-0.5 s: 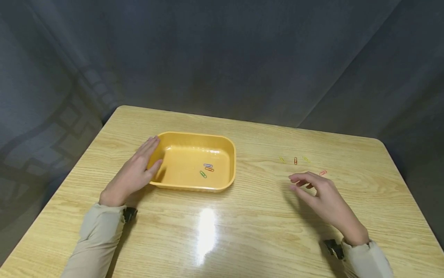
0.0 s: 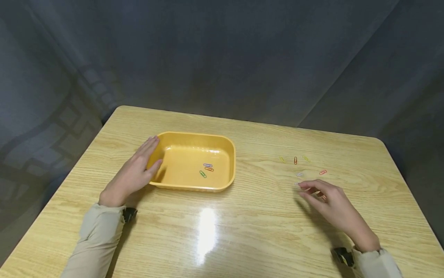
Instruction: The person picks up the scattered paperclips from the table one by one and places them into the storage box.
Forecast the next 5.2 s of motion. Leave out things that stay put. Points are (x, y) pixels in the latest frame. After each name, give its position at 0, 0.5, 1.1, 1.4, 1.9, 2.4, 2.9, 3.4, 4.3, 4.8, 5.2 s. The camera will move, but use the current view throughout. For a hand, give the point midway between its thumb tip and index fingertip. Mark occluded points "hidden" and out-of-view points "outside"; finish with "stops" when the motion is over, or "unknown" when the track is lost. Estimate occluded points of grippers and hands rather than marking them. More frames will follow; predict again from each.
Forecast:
blue paperclip: hidden hidden (311, 201) (311, 201) (311, 201) (309, 199) (309, 198) (307, 195) (285, 183) (270, 177) (262, 175)
right hand: (304, 192) (308, 197) (313, 205) (314, 206) (314, 206) (315, 203) (315, 203) (311, 199) (290, 186) (275, 181) (267, 178)

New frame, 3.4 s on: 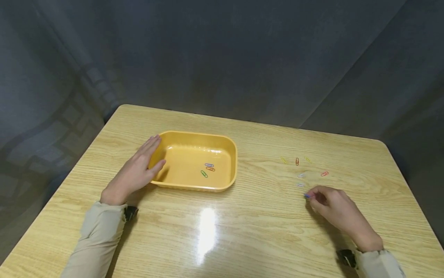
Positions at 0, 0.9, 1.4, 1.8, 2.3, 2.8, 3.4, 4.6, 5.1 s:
blue paperclip: (308, 196) (287, 184) (271, 178) (264, 175) (254, 172) (241, 169) (223, 165) (208, 173) (207, 177)
right hand: (313, 200) (292, 187) (277, 182) (269, 179) (258, 175) (244, 171) (227, 168) (211, 174) (212, 176)

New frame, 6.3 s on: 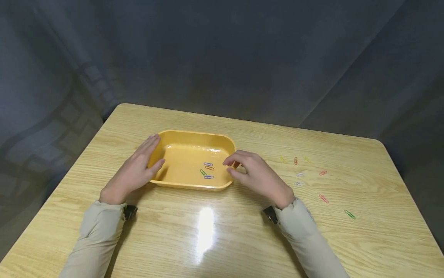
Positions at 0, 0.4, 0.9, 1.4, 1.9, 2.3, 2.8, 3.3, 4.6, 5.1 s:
right hand: (228, 169) (241, 171) (259, 178) (278, 183) (292, 188) (298, 191) (309, 194) (318, 199) (327, 202) (327, 200)

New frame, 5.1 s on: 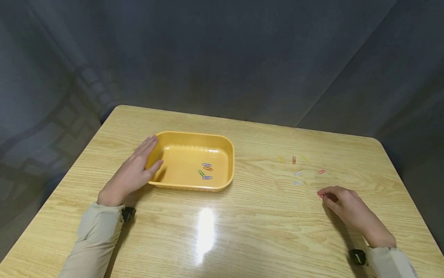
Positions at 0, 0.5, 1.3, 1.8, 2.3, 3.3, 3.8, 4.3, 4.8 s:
pink paperclip: (321, 196) (320, 196) (317, 196) (315, 198) (308, 194) (279, 181) (259, 173) (239, 167) (229, 163)
right hand: (325, 199) (326, 200) (324, 201) (321, 203) (314, 197) (282, 185) (261, 177) (242, 171) (231, 167)

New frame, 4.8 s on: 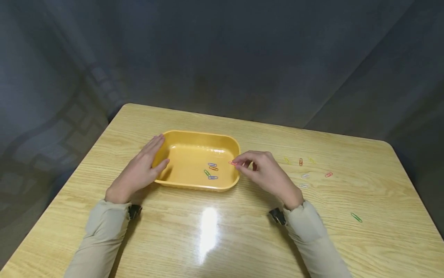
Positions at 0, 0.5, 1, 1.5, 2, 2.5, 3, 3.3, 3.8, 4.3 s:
pink paperclip: (235, 163) (225, 161) (219, 164) (214, 166) (212, 168) (213, 169) (213, 170) (213, 169) (218, 172) (223, 175)
right hand: (237, 167) (227, 165) (222, 166) (214, 169) (213, 171) (214, 171) (214, 172) (214, 171) (213, 169) (227, 168)

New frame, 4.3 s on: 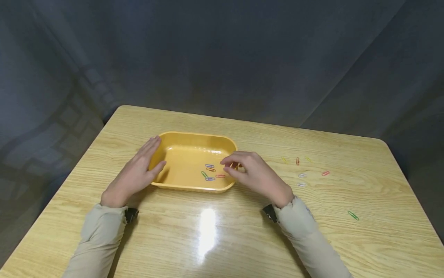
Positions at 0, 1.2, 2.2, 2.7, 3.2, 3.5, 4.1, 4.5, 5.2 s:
right hand: (225, 169) (267, 180) (320, 194) (343, 200) (349, 207) (351, 212) (358, 216) stops

